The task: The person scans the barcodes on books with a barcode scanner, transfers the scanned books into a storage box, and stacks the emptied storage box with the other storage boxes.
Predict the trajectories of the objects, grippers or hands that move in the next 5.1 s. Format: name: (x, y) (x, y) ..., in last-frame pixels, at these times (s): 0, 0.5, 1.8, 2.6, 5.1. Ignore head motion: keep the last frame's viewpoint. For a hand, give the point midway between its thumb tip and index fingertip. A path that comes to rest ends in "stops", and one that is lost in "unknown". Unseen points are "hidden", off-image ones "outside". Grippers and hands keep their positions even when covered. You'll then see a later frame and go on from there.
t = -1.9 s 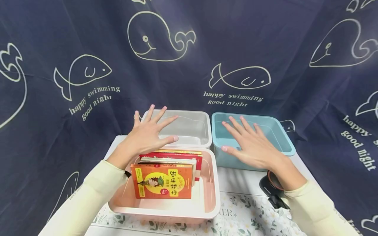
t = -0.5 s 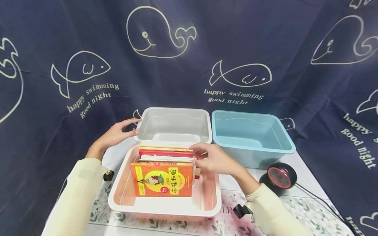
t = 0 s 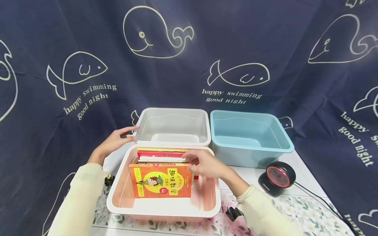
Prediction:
orange book with yellow circle: (161, 180) (161, 180) (161, 181) (167, 166) (282, 200)
right hand: (189, 164) (187, 167) (183, 172) (192, 157) (316, 202)

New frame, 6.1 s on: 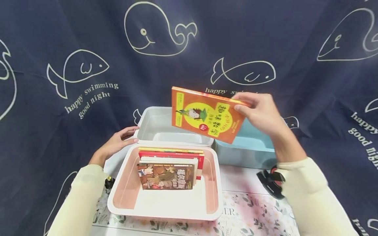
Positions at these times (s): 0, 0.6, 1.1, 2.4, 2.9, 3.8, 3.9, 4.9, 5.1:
orange book with yellow circle: (208, 115) (177, 118) (170, 134) (164, 140) (165, 138) (174, 139) stops
right hand: (235, 105) (200, 108) (190, 126) (186, 142) (186, 140) (189, 128) (190, 131) (191, 167) (188, 168)

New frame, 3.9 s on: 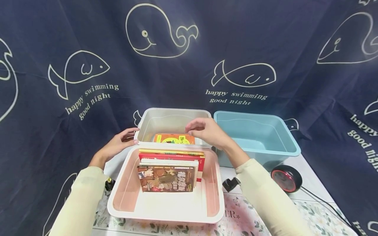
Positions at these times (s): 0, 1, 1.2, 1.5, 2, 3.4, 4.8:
brown illustrated book: (166, 178) (166, 178) (163, 179) (162, 180) (161, 182) (166, 165) (271, 163)
right hand: (191, 133) (192, 169) (189, 170) (184, 170) (180, 174) (192, 158) (312, 171)

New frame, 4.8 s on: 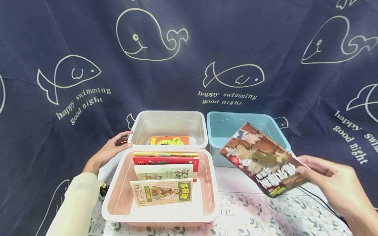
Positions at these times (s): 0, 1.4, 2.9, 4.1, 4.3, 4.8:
brown illustrated book: (263, 159) hidden (187, 118) (161, 140) (159, 142) (159, 144)

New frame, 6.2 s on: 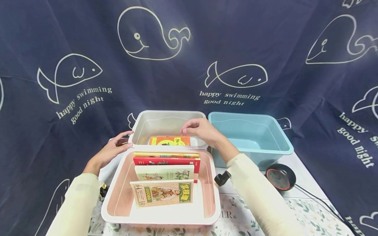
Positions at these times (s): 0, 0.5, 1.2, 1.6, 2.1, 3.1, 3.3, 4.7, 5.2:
cream book with green title panel: (162, 193) (162, 193) (162, 193) (162, 193) (163, 195) (180, 158) (195, 152) (275, 199) (277, 213)
right hand: (185, 133) (188, 152) (181, 180) (178, 186) (178, 183) (203, 149) (219, 145) (300, 198) (300, 217)

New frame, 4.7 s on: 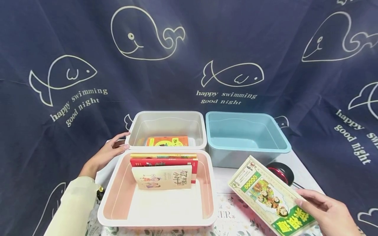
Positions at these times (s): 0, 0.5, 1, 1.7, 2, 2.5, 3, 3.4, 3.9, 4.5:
cream book with green title panel: (273, 198) (275, 212) (269, 193) (259, 160) (240, 140) (204, 121) (179, 116) (169, 123) (165, 137) (160, 144)
right hand: (298, 197) (298, 215) unknown

